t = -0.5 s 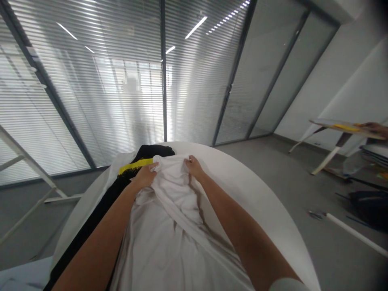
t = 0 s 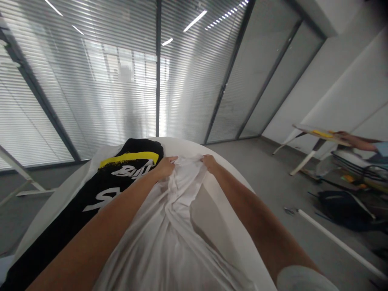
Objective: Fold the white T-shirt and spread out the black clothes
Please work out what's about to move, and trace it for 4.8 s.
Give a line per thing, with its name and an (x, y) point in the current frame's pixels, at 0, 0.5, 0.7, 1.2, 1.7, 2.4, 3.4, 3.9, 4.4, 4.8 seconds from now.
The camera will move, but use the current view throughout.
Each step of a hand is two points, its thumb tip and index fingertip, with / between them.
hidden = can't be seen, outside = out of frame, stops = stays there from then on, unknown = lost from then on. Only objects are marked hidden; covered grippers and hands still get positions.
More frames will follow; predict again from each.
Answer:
white T-shirt: (173, 222) (173, 220) (171, 226) (171, 244) (169, 235) (180, 215) (181, 216) (180, 215) (179, 210) (179, 208)
left hand: (173, 166)/(176, 158) (162, 167)/(164, 159) (159, 178)/(159, 168) (156, 210)/(160, 198) (151, 208)/(158, 206) (161, 226)/(168, 216) (163, 213)/(158, 218) (162, 203)/(165, 195) (170, 190)/(170, 182) (166, 180)/(166, 176)

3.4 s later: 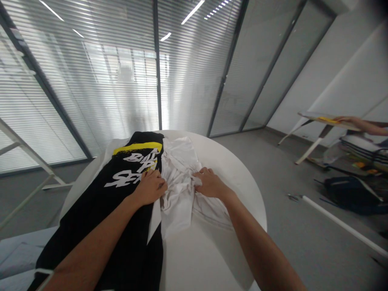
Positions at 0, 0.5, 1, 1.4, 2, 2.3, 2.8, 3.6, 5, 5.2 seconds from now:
white T-shirt: (182, 188) (181, 187) (181, 185) (181, 184) (180, 184) (180, 185) (179, 188) (179, 193) (182, 196) (182, 195)
left hand: (167, 184)/(164, 189) (166, 177)/(168, 173) (172, 170)/(173, 165) (168, 163)/(169, 160) (165, 158)/(166, 160) (170, 159)/(173, 158) (175, 166)/(177, 167) (179, 172)/(179, 163) (174, 174)/(172, 169) (176, 179)/(175, 167)
right hand: (196, 187)/(193, 176) (194, 182)/(190, 179) (193, 181)/(188, 180) (194, 177)/(192, 177) (193, 173)/(189, 171) (184, 180)/(180, 175) (186, 192)/(176, 180) (190, 197)/(176, 176) (192, 180)/(191, 177) (188, 181)/(189, 165)

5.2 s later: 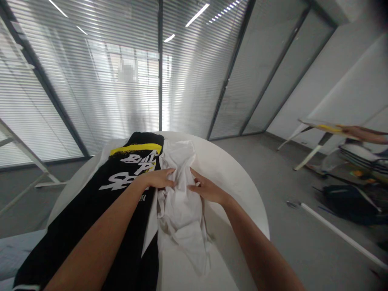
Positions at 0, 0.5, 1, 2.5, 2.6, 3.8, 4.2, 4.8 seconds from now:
white T-shirt: (181, 202) (183, 206) (187, 216) (191, 230) (191, 230) (191, 228) (190, 228) (191, 224)
left hand: (175, 185)/(175, 170) (172, 179)/(165, 189) (177, 189)/(178, 192) (172, 177)/(172, 180) (169, 173)/(170, 173) (166, 173)/(167, 171) (169, 168)/(169, 165) (168, 164)/(168, 164)
right hand: (188, 187)/(189, 169) (194, 184)/(191, 185) (197, 192)/(195, 198) (195, 183)/(194, 188) (198, 180)/(195, 181) (208, 172)/(201, 167) (213, 170)/(206, 164) (221, 169)/(219, 169)

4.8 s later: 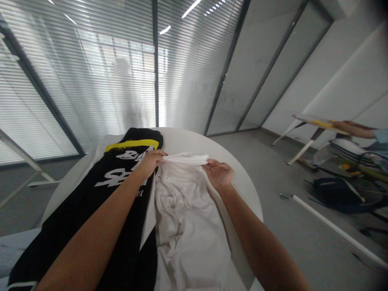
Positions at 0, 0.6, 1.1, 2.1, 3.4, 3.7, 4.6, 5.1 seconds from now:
white T-shirt: (188, 217) (188, 219) (189, 219) (188, 218) (186, 209) (185, 206) (184, 208) (184, 202)
left hand: (165, 159)/(164, 160) (162, 160)/(165, 159) (167, 166)/(168, 159) (170, 169)/(170, 159) (174, 175)/(177, 165) (173, 170)/(173, 164) (177, 166)/(180, 164) (180, 172)/(177, 163)
right hand: (218, 163)/(216, 163) (203, 166)/(201, 163) (193, 176)/(191, 167) (199, 177)/(198, 171) (190, 176)/(188, 167) (193, 174)/(191, 166) (181, 196)/(176, 195) (188, 183)/(189, 184)

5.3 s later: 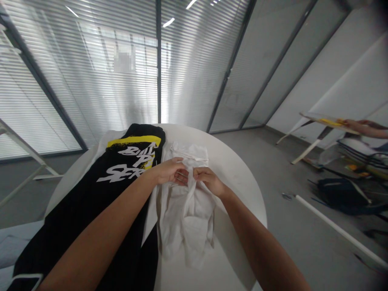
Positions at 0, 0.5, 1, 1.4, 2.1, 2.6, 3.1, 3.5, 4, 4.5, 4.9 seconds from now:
white T-shirt: (187, 199) (187, 199) (187, 195) (184, 192) (184, 191) (188, 200) (190, 207) (189, 207) (186, 196) (185, 183) (186, 179)
left hand: (189, 170)/(186, 160) (194, 173)/(190, 164) (196, 182)/(195, 166) (179, 164)/(185, 152) (168, 149)/(171, 138) (185, 178)/(189, 176) (171, 185)/(173, 193) (175, 170)/(177, 168) (177, 169)/(177, 158) (178, 171)/(178, 161) (176, 172)/(177, 162)
right hand: (196, 178)/(201, 180) (196, 179)/(200, 173) (192, 171)/(190, 163) (191, 174)/(192, 165) (202, 175)/(193, 166) (203, 195)/(196, 194) (231, 213)/(202, 211) (240, 214)/(198, 193) (192, 176)/(190, 169) (191, 175)/(190, 165) (196, 173)/(193, 163)

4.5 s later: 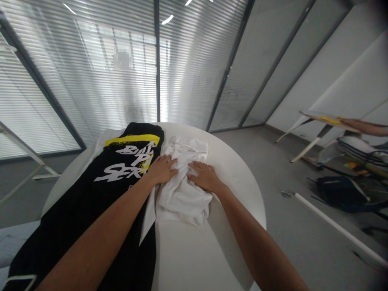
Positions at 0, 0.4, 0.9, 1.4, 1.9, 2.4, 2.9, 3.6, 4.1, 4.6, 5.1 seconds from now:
white T-shirt: (184, 182) (185, 178) (185, 182) (184, 171) (183, 171) (181, 170) (181, 170) (181, 171) (184, 174) (184, 182) (184, 189)
left hand: (177, 170)/(177, 159) (175, 171)/(176, 161) (180, 171)/(181, 162) (176, 171)/(174, 167) (177, 174)/(183, 169) (173, 157)/(174, 153) (173, 153)/(175, 145) (172, 151)/(177, 146) (167, 189)/(175, 190) (174, 188)/(165, 187) (175, 176)/(172, 174)
right hand: (190, 173)/(189, 164) (195, 171)/(192, 162) (193, 179)/(192, 169) (190, 171)/(191, 166) (187, 193)/(183, 171) (192, 183)/(183, 160) (189, 176)/(186, 161) (202, 184)/(186, 167) (214, 203)/(193, 190) (206, 213)/(201, 209) (192, 180)/(194, 182)

